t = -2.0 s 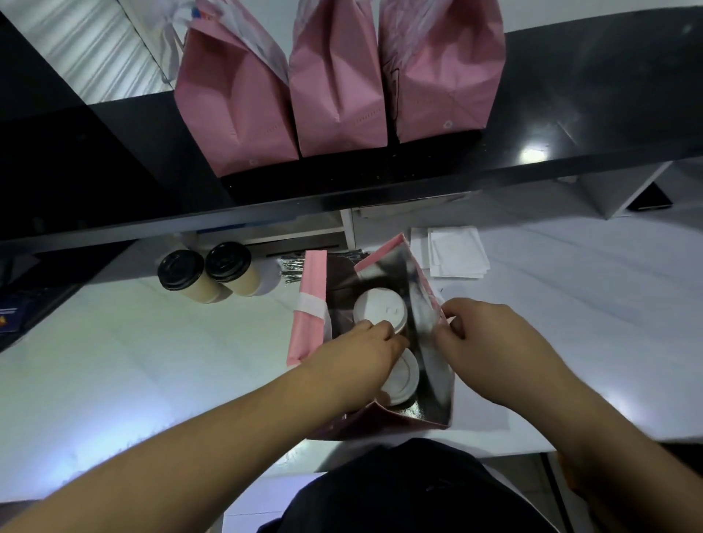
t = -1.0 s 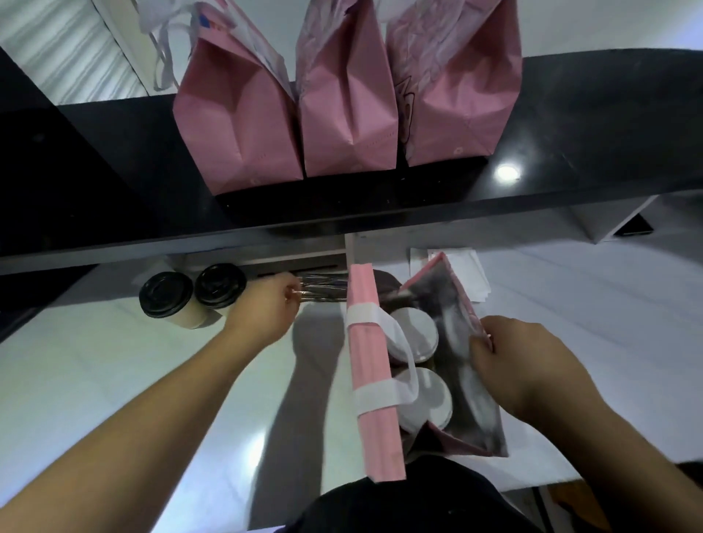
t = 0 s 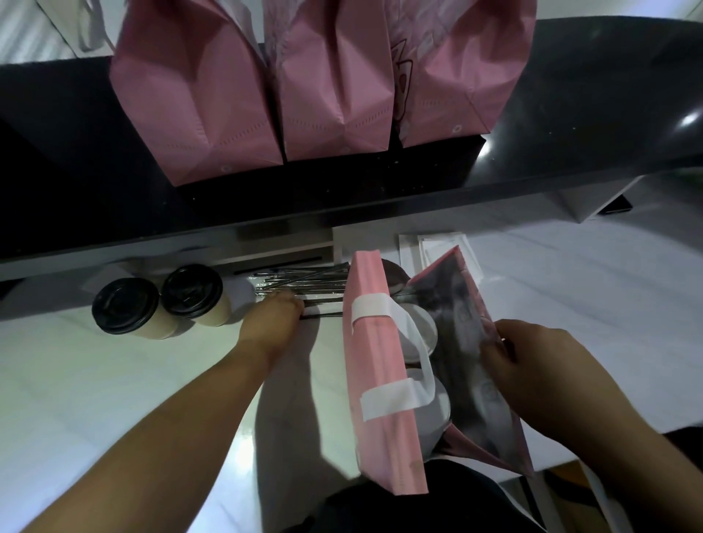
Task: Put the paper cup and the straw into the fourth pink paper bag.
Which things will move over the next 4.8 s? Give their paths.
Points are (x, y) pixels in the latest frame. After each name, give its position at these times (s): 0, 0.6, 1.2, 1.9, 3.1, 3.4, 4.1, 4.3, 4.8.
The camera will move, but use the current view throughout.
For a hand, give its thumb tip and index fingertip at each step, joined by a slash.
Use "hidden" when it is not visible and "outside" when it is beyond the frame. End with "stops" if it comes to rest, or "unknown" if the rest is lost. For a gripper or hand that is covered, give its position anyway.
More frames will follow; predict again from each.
pink paper bag with white handles: (428, 374) (428, 375) (434, 377) (443, 406) (417, 383) (421, 381) (432, 364) (431, 358) (428, 353)
pair of wrapped dark straws: (319, 314) (312, 338) (354, 386) hidden hidden hidden hidden hidden hidden
left hand: (291, 315)/(296, 313) (293, 349)/(301, 352) (370, 386)/(371, 389) (468, 348)/(461, 365) (328, 355)/(335, 374) (339, 292)/(351, 299) (353, 302)/(362, 305) (352, 301)/(362, 303) (347, 296)/(355, 298)
right hand: (485, 339)/(502, 370) (482, 339)/(497, 373) (480, 343)/(487, 360) (509, 358)/(500, 357) (486, 291)/(482, 307) (513, 358)/(520, 382) (448, 268)/(456, 269) (438, 278)/(450, 268) (464, 260)/(458, 265)

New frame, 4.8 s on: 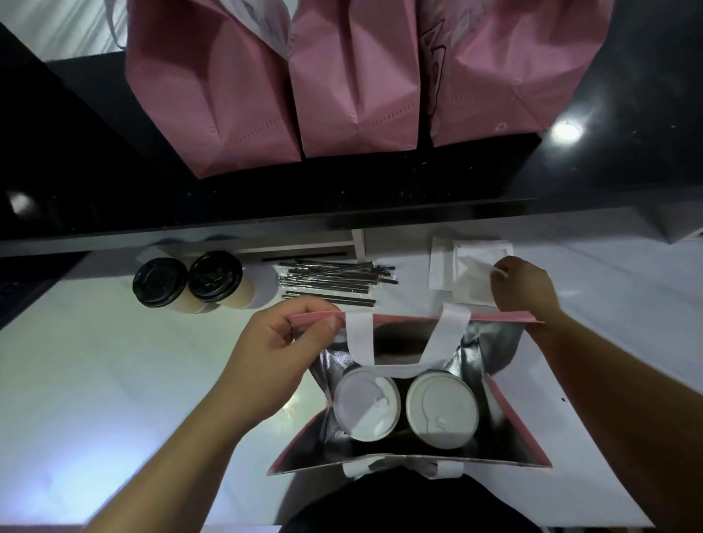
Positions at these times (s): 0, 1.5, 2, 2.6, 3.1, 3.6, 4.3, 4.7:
pink paper bag with white handles: (409, 390) (409, 396) (394, 386) (390, 402) (409, 433) (407, 440) (411, 433) (410, 428)
white paper napkin: (481, 271) (508, 268) (387, 463) (372, 473) outside outside hidden hidden
left hand: (329, 315)/(342, 316) (325, 305)/(340, 310) (328, 287)/(344, 297) (328, 307)/(335, 308) (312, 355)/(308, 306) (310, 436)/(336, 402) (333, 396)/(325, 340) (358, 343)/(363, 331)
right hand: (502, 275)/(494, 279) (541, 245)/(525, 246) (422, 401)/(396, 396) (401, 437)/(374, 411) (505, 493)/(496, 437) (495, 433)/(478, 421) (490, 396)/(487, 356) (492, 394)/(484, 354)

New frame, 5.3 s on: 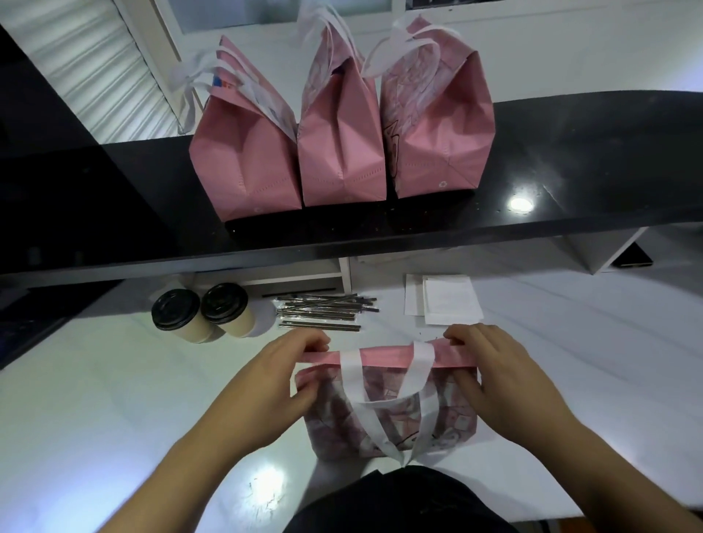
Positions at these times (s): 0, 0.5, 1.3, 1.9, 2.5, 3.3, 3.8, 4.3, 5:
pink paper bag with white handles: (391, 401) (392, 400) (396, 403) (396, 400) (395, 395) (555, 309) (600, 162) (509, 118) (514, 112)
left hand: (316, 383)/(329, 350) (323, 385)/(335, 377) (390, 360)/(399, 346) (364, 359)/(365, 356) (323, 353)/(342, 352) (499, 275)/(502, 242) (636, 181)/(614, 141) (539, 138)/(525, 97) (571, 150)/(546, 121)
right hand: (456, 372)/(447, 342) (455, 378)/(457, 368) (406, 360)/(400, 355) (464, 370)/(464, 371) (452, 384)/(443, 350) (696, 258)/(697, 285) outside (586, 21)/(592, 26) (602, 61)/(614, 47)

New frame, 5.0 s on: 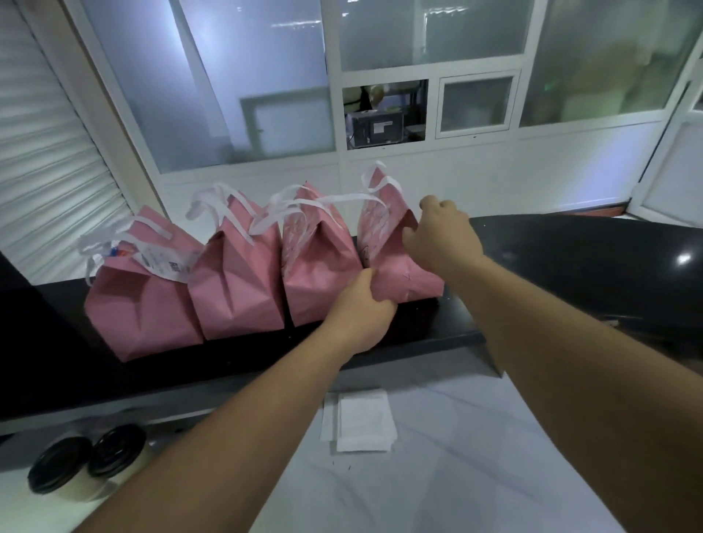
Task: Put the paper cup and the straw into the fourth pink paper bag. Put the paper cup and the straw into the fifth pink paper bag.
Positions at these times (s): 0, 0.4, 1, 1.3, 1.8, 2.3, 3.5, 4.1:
pink paper bag with white handles: (395, 244) (402, 259) stops
left hand: (396, 294)/(383, 268) (421, 350)/(421, 310) outside unknown
right hand: (411, 226)/(423, 213) (455, 311)/(465, 295) outside unknown

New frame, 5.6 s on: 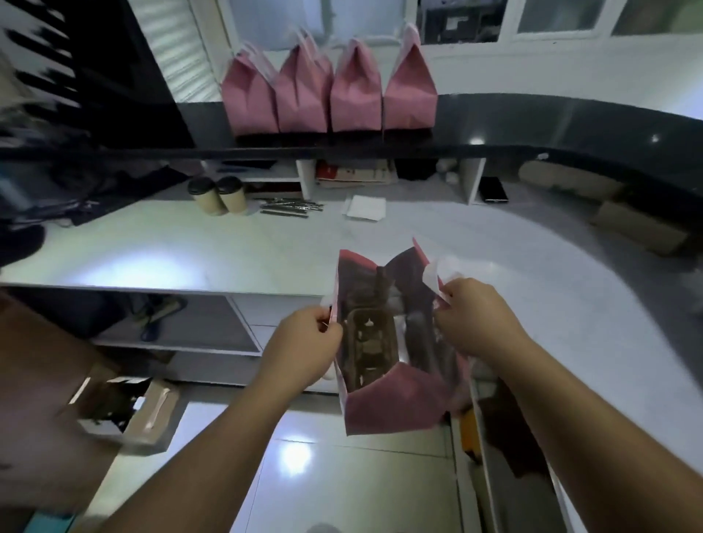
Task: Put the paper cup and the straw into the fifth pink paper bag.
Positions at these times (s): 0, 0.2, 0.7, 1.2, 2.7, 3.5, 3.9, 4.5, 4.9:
pink paper bag with white handles: (398, 343) (354, 310) (292, 235) (283, 210) (281, 199) stops
brown paper cup with black lid: (232, 193) (232, 193) (232, 193) (232, 193) (230, 183) (275, 172) (283, 188) (285, 194) (285, 197)
left hand: (336, 319)/(337, 337) (293, 291)/(293, 309) (243, 213)/(239, 225) (241, 188)/(236, 198) (236, 195)/(229, 180) (277, 192)/(290, 170) (279, 199)/(292, 186) (281, 210)/(295, 194) (283, 211)/(293, 201)
right hand: (446, 308)/(442, 307) (396, 272)/(391, 275) (327, 207)/(323, 210) (310, 181)/(309, 179) (291, 173)/(292, 173) (302, 178)/(303, 173) (307, 181)/(306, 180) (307, 181)/(304, 178) (300, 178)/(302, 181)

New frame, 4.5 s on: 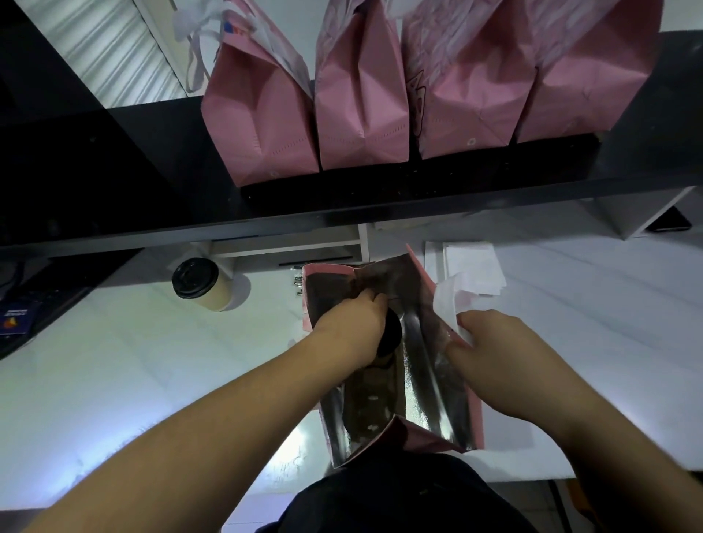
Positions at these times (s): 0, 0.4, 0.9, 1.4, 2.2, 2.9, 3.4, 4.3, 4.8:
brown paper cup with black lid: (202, 284) (202, 284) (202, 284) (205, 275) (220, 287) (385, 358) (403, 384) (402, 415) (379, 390)
left hand: (367, 342)/(380, 298) (371, 342)/(378, 309) (398, 335)/(394, 301) (218, 279)/(200, 258) (236, 300)/(202, 279) (378, 385)/(396, 310) (378, 403)/(403, 347) (395, 383)/(413, 370) (314, 246)/(314, 253)
right hand: (453, 333)/(470, 353) (438, 328)/(462, 355) (443, 329)/(452, 347) (435, 324)/(444, 347) (437, 324)/(443, 345) (446, 328)/(452, 338) (461, 335)/(470, 352) (461, 340)/(471, 351) (451, 321)/(466, 347)

